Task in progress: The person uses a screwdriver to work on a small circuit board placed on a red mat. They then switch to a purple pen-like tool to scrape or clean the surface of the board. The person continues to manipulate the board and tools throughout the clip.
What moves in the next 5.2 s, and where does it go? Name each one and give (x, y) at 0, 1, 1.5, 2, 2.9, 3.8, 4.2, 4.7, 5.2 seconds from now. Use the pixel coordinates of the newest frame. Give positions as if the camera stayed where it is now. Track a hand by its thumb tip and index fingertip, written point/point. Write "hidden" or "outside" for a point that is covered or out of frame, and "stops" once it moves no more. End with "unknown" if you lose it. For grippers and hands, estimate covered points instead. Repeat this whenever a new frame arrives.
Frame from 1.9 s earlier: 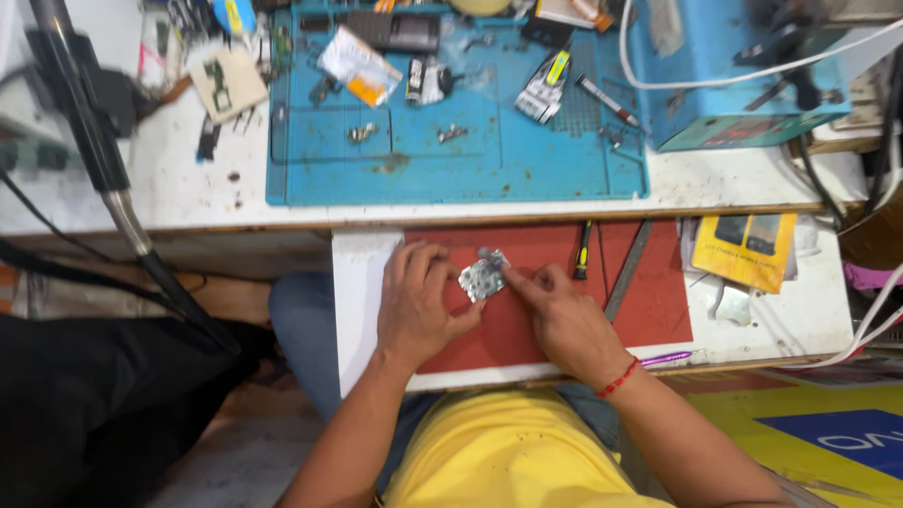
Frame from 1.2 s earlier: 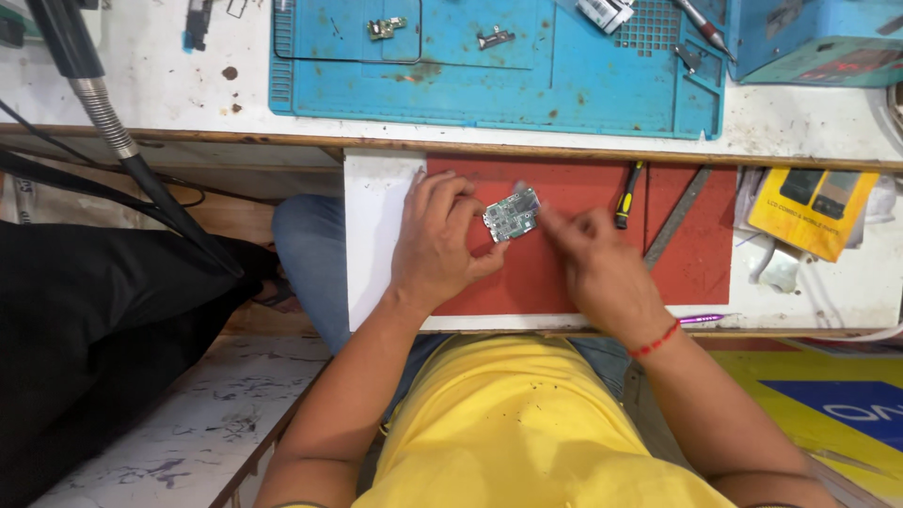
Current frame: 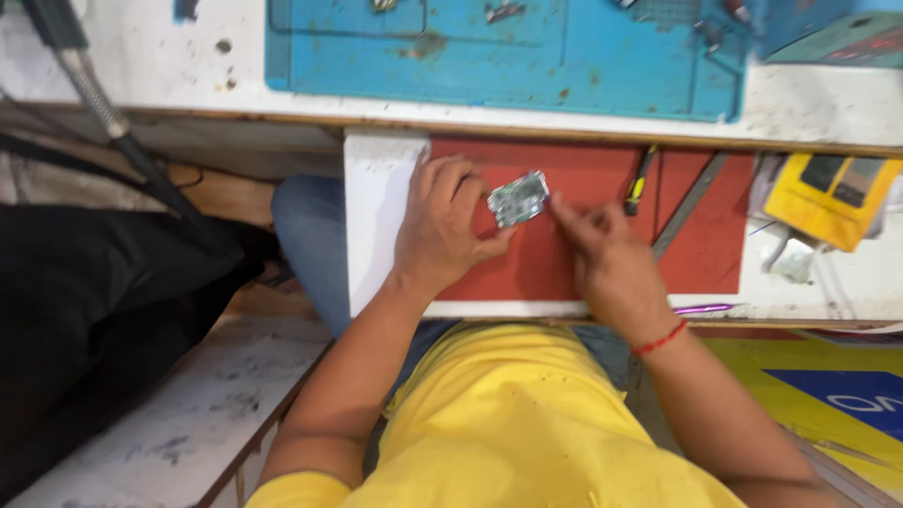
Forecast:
purple toothbrush with grey head: (546, 196) (547, 199) (540, 218) (531, 195) (515, 222) (544, 201) (519, 225) stops
right hand: (580, 257)/(541, 209) (582, 244)/(554, 204) (579, 266)/(548, 213) (573, 249)/(541, 203) (571, 260)/(534, 218) (569, 257)/(540, 217) (562, 259)/(531, 219) (570, 263)/(536, 222) (571, 259)/(535, 216)

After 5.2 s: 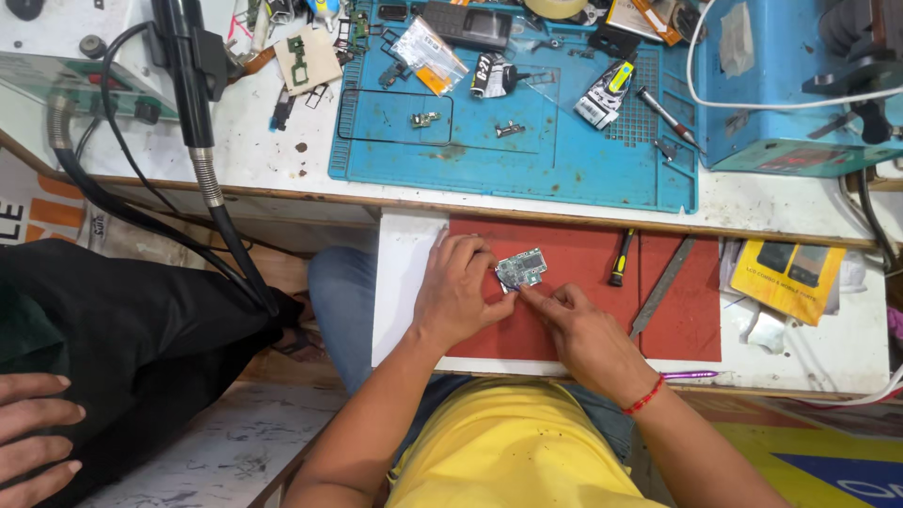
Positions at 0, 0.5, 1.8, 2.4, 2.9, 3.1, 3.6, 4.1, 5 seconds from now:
purple toothbrush with grey head: (515, 285) (514, 287) (535, 264) (520, 277) (517, 283) (526, 274) (521, 283) (518, 283) (527, 276)

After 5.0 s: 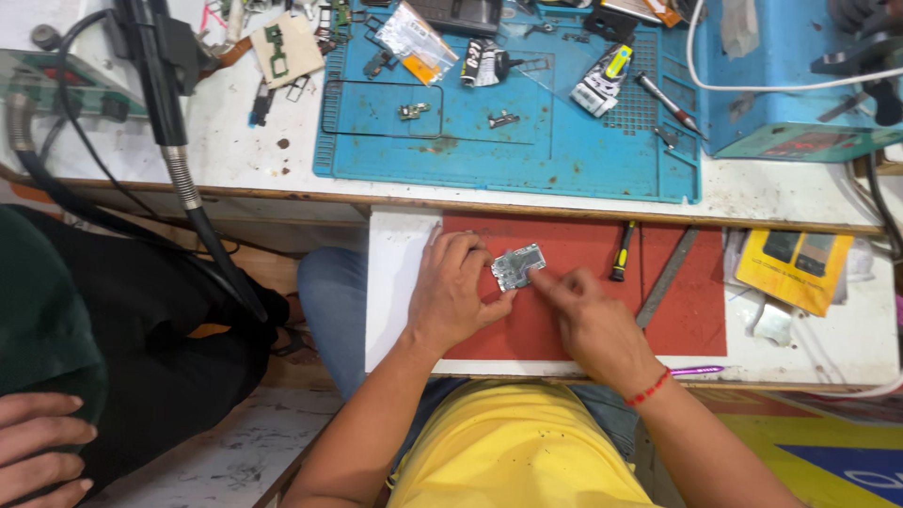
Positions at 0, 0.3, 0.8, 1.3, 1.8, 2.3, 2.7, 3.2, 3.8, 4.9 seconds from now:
purple toothbrush with grey head: (526, 274) (510, 283) (511, 285) (514, 285) (518, 282) (528, 270) (517, 282) (516, 284) (540, 251) (513, 279)
right hand: (561, 307)/(534, 271) (560, 316)/(526, 278) (550, 320)/(517, 282) (563, 321)/(526, 281) (561, 311)/(532, 277) (560, 307)/(534, 273) (565, 314)/(533, 276) (563, 315)/(530, 281) (562, 305)/(538, 266) (563, 314)/(528, 274)

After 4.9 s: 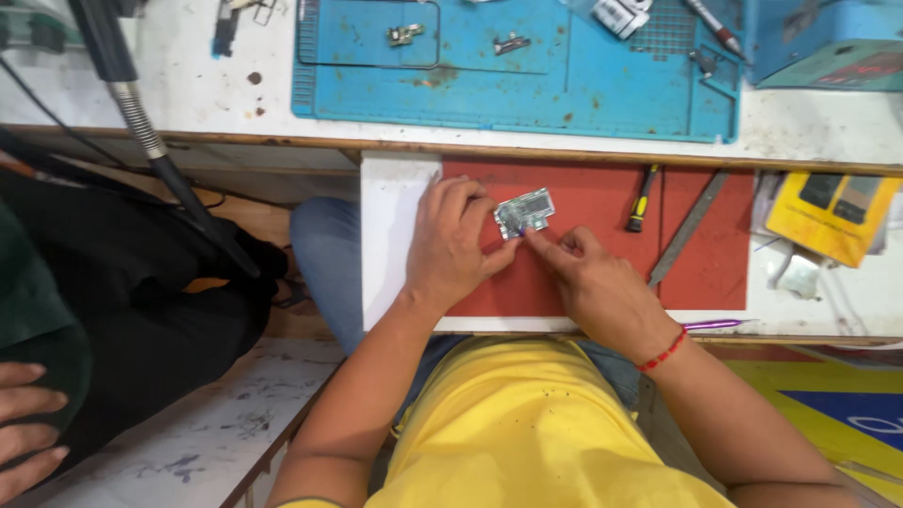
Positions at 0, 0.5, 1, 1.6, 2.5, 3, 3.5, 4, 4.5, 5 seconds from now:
purple toothbrush with grey head: (521, 230) (518, 233) (522, 233) (542, 202) (520, 234) (540, 221) (550, 206) (556, 197) stops
right hand: (575, 267)/(537, 225) (573, 268)/(535, 227) (574, 270)/(536, 229) (571, 255)/(540, 215) (571, 266)/(532, 225) (577, 260)/(547, 219) (581, 258)/(550, 216) (583, 256)/(552, 216) (580, 253)/(555, 215) (580, 244)/(555, 206)

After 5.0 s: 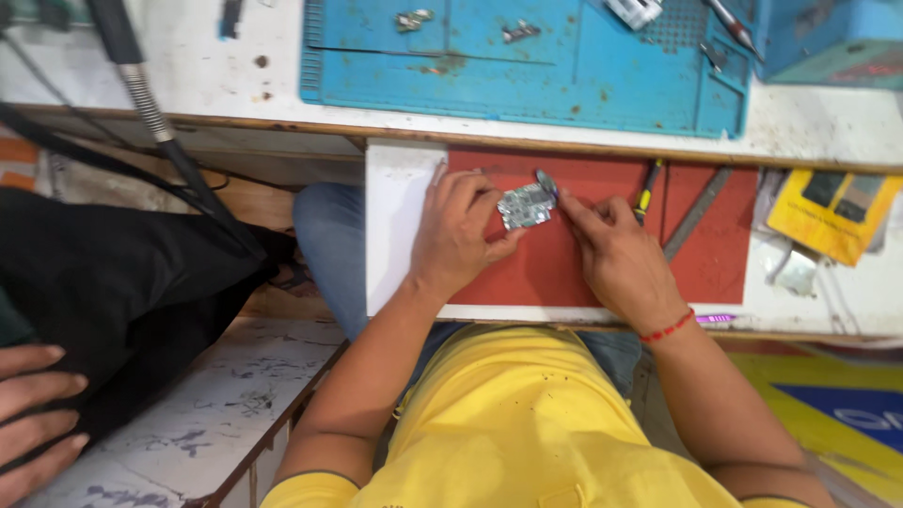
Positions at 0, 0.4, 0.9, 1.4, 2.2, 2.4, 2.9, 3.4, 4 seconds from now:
purple toothbrush with grey head: (555, 190) (533, 221) (527, 216) (526, 216) (529, 217) (527, 226) (527, 224) (524, 228) (526, 206)
right hand: (579, 239)/(557, 201) (568, 254)/(537, 212) (565, 242)/(542, 207) (565, 257)/(536, 215) (570, 260)/(540, 220) (566, 261)/(535, 225) (565, 264)/(534, 225) (564, 265)/(537, 229) (556, 256)/(533, 217)

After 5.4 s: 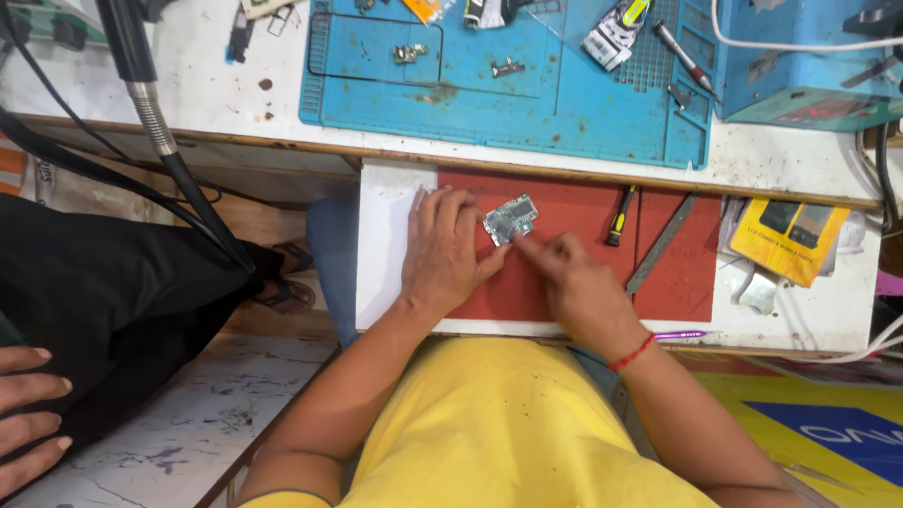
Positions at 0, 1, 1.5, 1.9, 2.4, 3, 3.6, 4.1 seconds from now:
purple toothbrush with grey head: (514, 237) (523, 227) (529, 209) (523, 224) (531, 237) (534, 225) (532, 216) (523, 221)
right hand: (559, 277)/(522, 238) (565, 265)/(527, 225) (562, 249)/(536, 212) (566, 275)/(531, 225) (569, 277)/(534, 233) (578, 263)/(538, 221) (568, 257)/(535, 217) (565, 259)/(530, 220)

